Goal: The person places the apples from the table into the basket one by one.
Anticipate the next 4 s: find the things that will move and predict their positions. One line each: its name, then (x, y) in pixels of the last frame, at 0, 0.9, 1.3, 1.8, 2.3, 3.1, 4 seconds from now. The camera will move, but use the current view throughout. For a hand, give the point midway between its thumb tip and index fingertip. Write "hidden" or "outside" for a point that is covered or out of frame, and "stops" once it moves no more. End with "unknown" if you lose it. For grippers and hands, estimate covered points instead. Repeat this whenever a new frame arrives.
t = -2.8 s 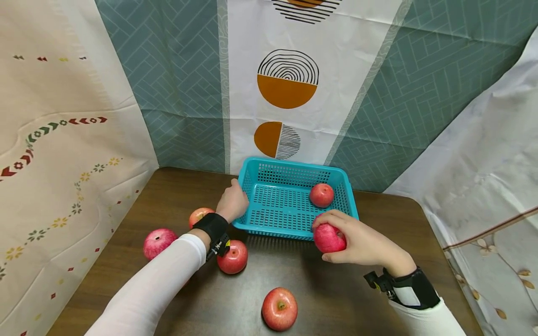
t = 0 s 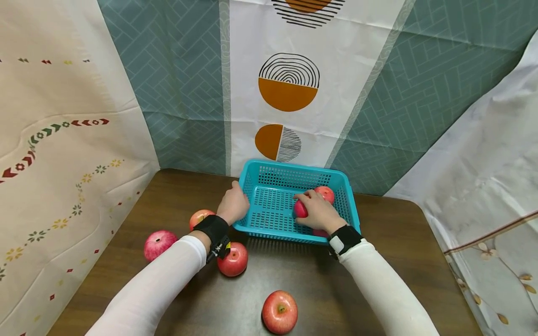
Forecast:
right hand: (293, 209) (294, 209) (294, 209) (294, 208) (296, 205) (303, 220) (294, 272)

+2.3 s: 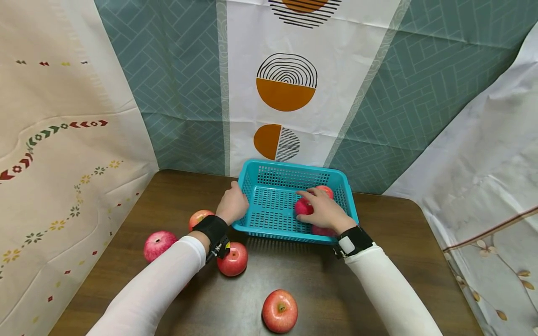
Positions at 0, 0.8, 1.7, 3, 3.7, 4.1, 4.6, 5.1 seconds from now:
right hand: (295, 205) (302, 220) (293, 271) (260, 326) unknown

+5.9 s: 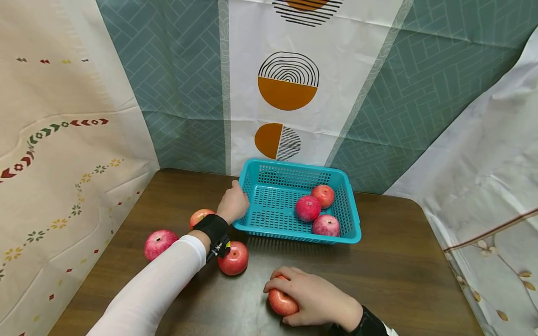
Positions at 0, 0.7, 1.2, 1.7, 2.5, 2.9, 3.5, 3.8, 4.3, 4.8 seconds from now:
red-yellow apple with stem: (284, 296) (287, 277) (294, 228) (299, 186) (299, 180) (293, 181) (291, 185) stops
right hand: (271, 308) (273, 284) (280, 231) (288, 187) (290, 180) (284, 180) (282, 186) stops

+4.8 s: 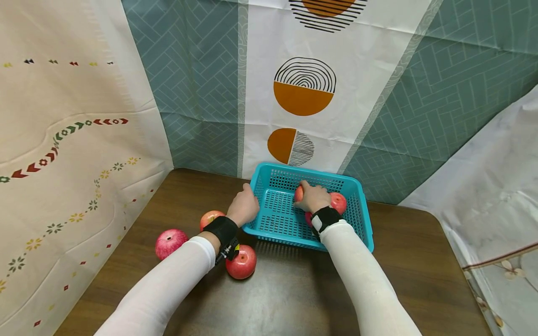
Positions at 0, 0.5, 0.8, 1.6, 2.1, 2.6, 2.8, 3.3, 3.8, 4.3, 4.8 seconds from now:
left hand: (250, 194) (250, 194) (251, 194) (250, 193) (250, 193) (251, 193) (250, 192) (251, 192) (251, 191) (240, 187) (241, 241)
right hand: (295, 193) (295, 193) (296, 192) (317, 185) (357, 199) (358, 206) stops

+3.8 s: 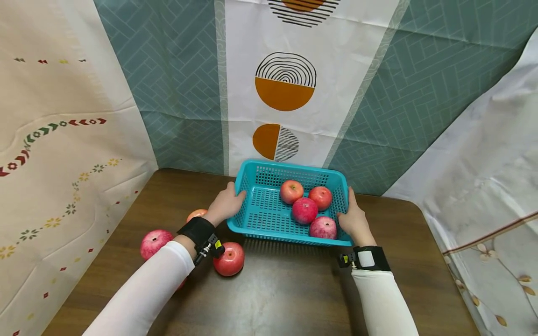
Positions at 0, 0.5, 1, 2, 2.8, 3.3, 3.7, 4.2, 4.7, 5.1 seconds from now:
coral-red apple: (228, 259) (228, 259) (228, 259) (230, 258) (230, 258) (238, 263) (259, 266) (281, 235) (283, 217) (284, 215)
left hand: (238, 189) (225, 185) (228, 239) (238, 263) (238, 262) (247, 267) (270, 270) (291, 237) (291, 214) (293, 214)

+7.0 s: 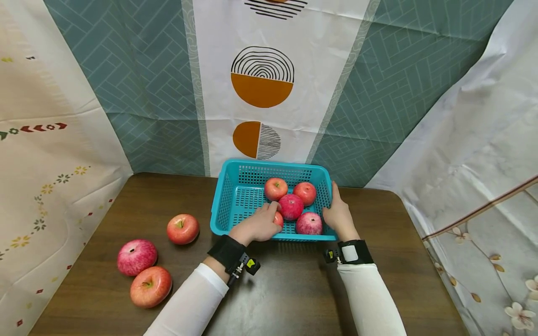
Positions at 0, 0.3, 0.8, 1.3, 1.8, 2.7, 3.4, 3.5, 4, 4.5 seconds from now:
left hand: (278, 219) (276, 217) (277, 218) (276, 217) (277, 214) (276, 208) (266, 197) (262, 195) (232, 191) (205, 197)

